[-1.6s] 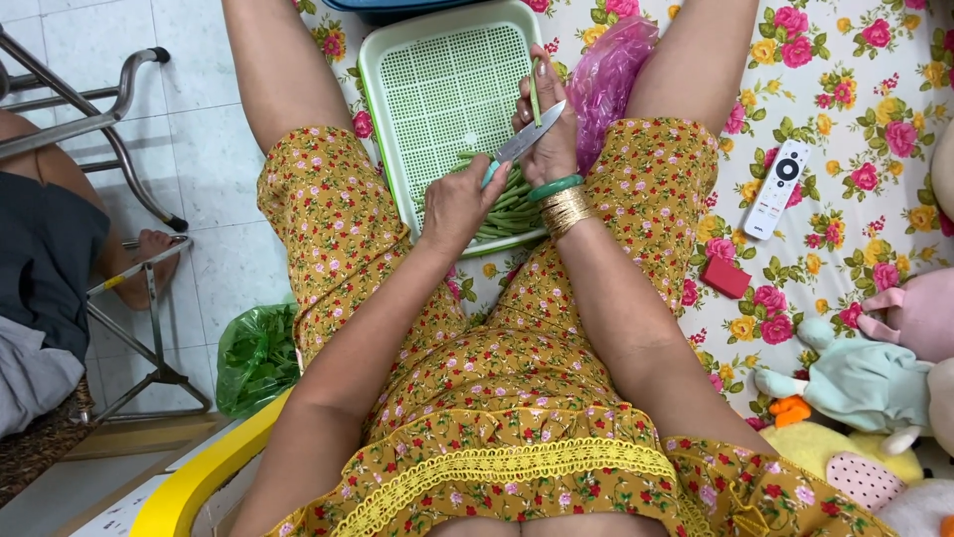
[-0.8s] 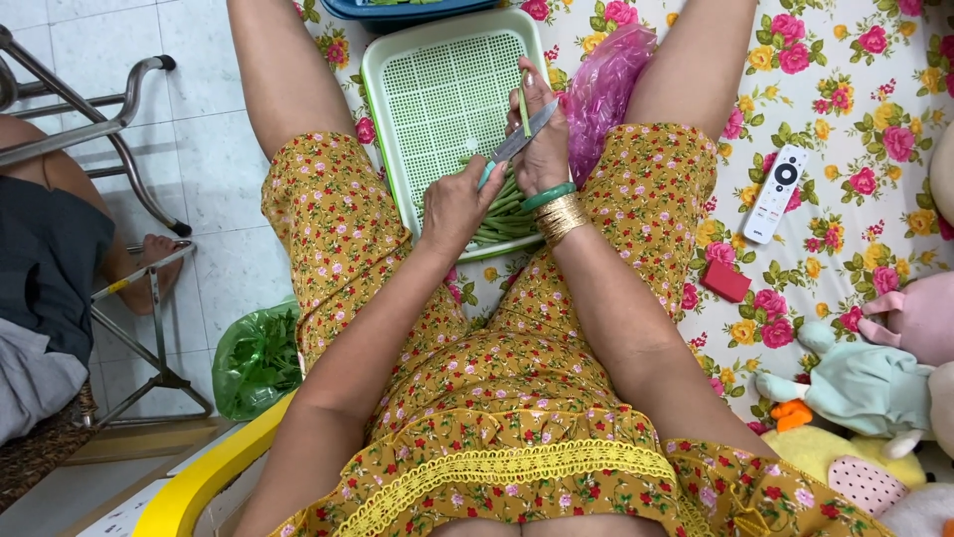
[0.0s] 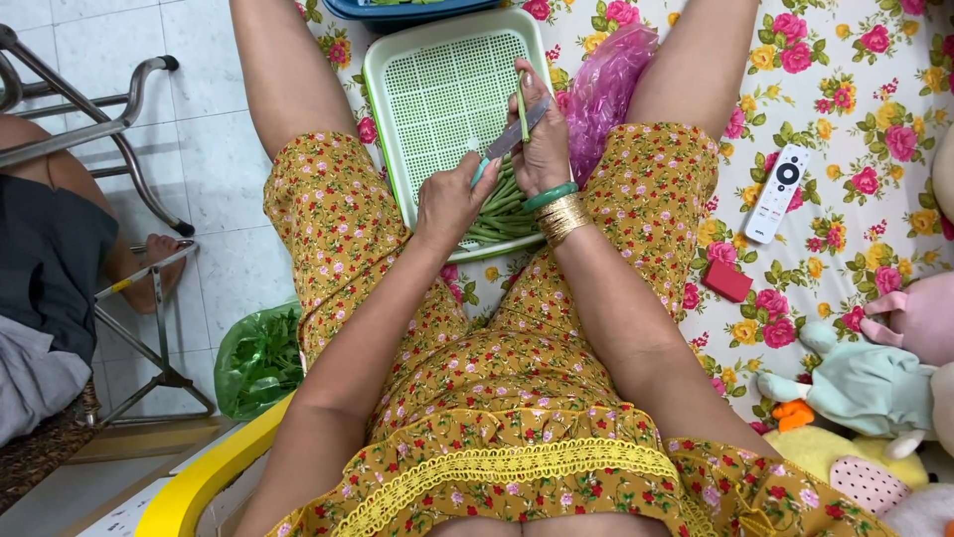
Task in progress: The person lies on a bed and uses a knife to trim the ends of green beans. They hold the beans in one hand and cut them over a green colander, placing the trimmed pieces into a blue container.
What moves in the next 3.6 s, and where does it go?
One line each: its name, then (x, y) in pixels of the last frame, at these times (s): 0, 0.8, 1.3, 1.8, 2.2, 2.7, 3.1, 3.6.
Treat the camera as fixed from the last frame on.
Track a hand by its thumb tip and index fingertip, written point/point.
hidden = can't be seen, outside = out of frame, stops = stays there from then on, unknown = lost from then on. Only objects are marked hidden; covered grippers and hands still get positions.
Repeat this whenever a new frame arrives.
green bean: (522, 110) (515, 116) (520, 117) (522, 115) (526, 117) (524, 116) (518, 121) (511, 127)
right hand: (528, 82)/(520, 66) (517, 85)/(507, 72) (518, 87)/(508, 73) (522, 86)/(515, 72) (524, 84)/(514, 73) (524, 86)/(517, 75) (517, 89)/(509, 78) (506, 99)/(490, 90)

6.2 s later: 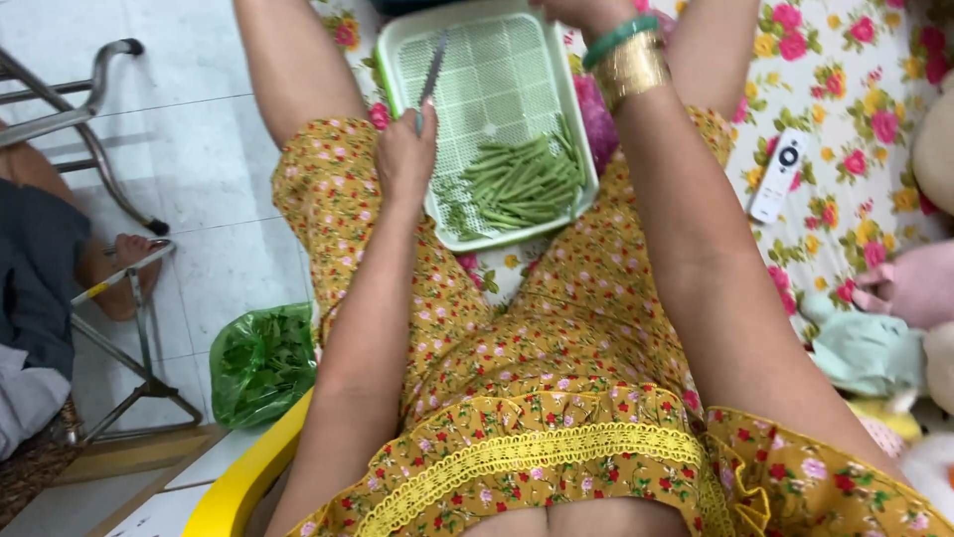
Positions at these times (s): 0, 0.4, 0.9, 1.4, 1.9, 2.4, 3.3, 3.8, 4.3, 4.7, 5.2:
small knife with teal handle: (428, 87) (429, 88) (443, 92) (467, 111) (478, 125) (479, 121) (470, 111) stops
green bean: hidden hidden hidden hidden (495, 148) (520, 114) (523, 122) (520, 122) stops
left hand: (428, 104)/(424, 129) (427, 108)/(428, 142) (447, 118)/(435, 147) (481, 147)/(457, 147) (480, 158)/(476, 161) (480, 141)/(485, 160) (468, 130)/(470, 158) stops

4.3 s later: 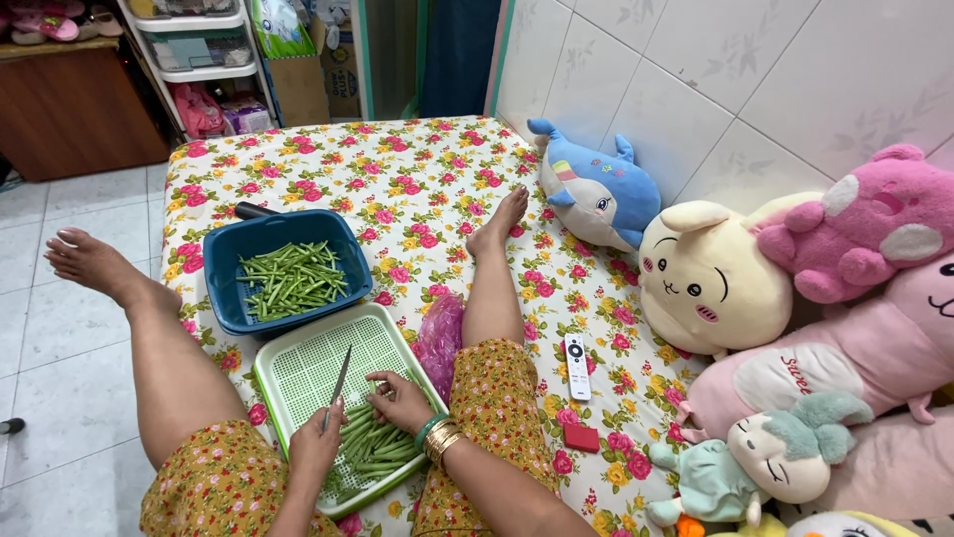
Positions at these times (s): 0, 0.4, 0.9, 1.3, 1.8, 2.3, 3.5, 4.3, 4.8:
left hand: (338, 403)/(344, 425) (338, 402)/(345, 425) (339, 401)/(345, 425) (339, 402)/(345, 423) (347, 417)/(340, 430) (357, 419)/(348, 432) (354, 414)/(346, 425) (342, 408)/(336, 408) (340, 406)/(338, 402)
right hand: (369, 399)/(365, 379) (369, 398)/(365, 379) (369, 398)/(365, 379) (370, 399)/(366, 378) (377, 396)/(373, 374) (378, 398)/(374, 371) (383, 385)/(384, 376) (372, 390)/(381, 387) (388, 384)/(377, 379)

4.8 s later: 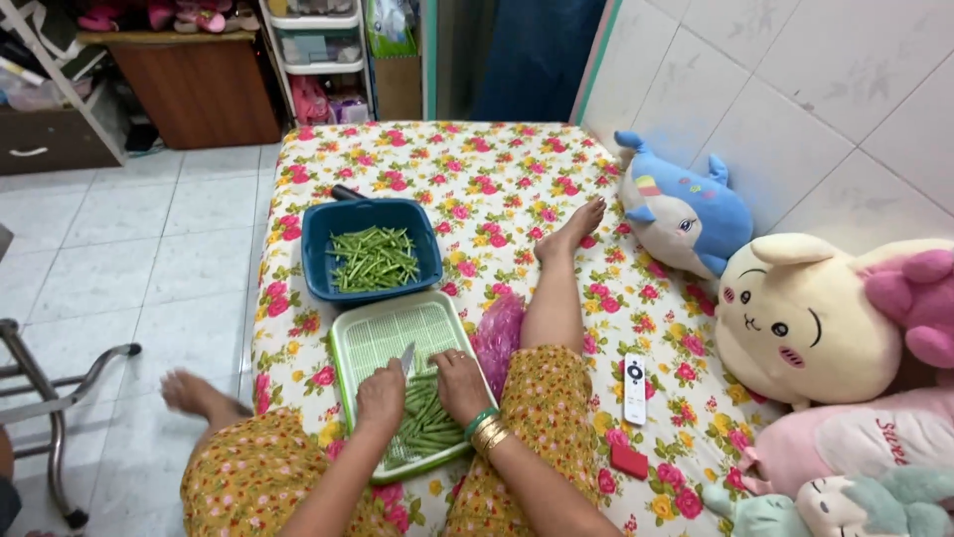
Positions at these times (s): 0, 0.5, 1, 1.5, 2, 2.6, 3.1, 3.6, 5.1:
small knife with teal handle: (404, 365) (377, 337) stops
white and green colander tray: (411, 382) (411, 382) (409, 384) (408, 371) (396, 358) (414, 369) (397, 350) (396, 321) (396, 336)
pink plastic bag: (498, 334) (509, 350) (502, 359) (520, 315) (515, 356) (489, 337) (463, 318) stops
left hand: (395, 383)/(393, 379) (331, 402)/(329, 429) (364, 419)/(337, 400) (359, 400)/(343, 381) (352, 390)/(339, 373) (369, 402)/(357, 386) (359, 384)/(346, 372) (355, 348)/(344, 341) (425, 381)/(433, 405)
right hand: (440, 371)/(431, 365) (476, 368)/(498, 352) (505, 367)/(519, 325) (528, 313)/(541, 307) (523, 361)/(521, 341) (487, 340)/(480, 340) (448, 365)/(453, 360) (452, 328)/(467, 322) (473, 487)/(478, 426)

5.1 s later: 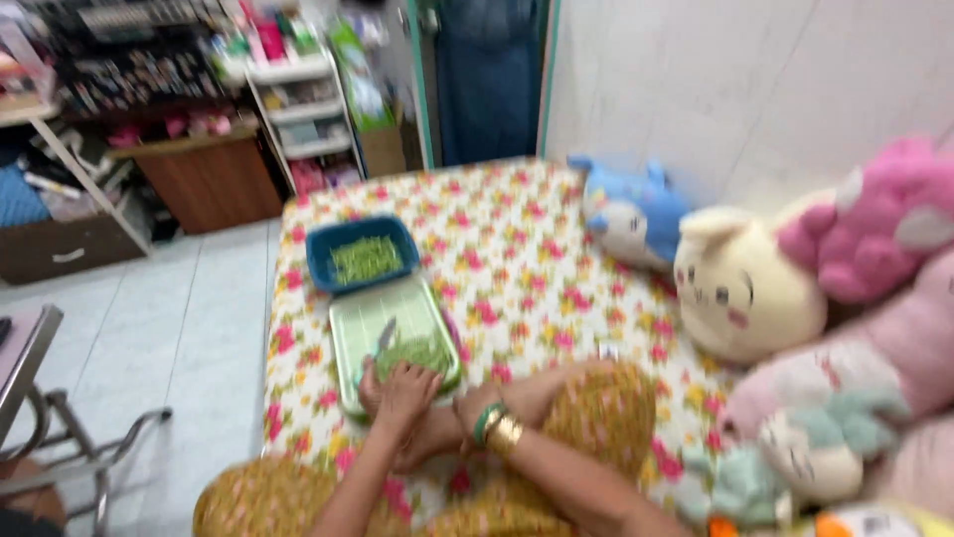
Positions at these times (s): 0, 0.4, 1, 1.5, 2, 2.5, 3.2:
left hand: (404, 364)/(414, 383) (416, 461)/(413, 482) (408, 452)/(418, 474) (415, 458)/(409, 466) (409, 450)/(398, 461) (409, 448)/(401, 452) (411, 438)/(406, 441)
right hand: (459, 454)/(461, 406) (453, 483)/(457, 443) (456, 478)/(453, 449) (448, 445)/(449, 444) (429, 460)/(447, 450) (425, 460)/(442, 451) (436, 445)/(449, 433)

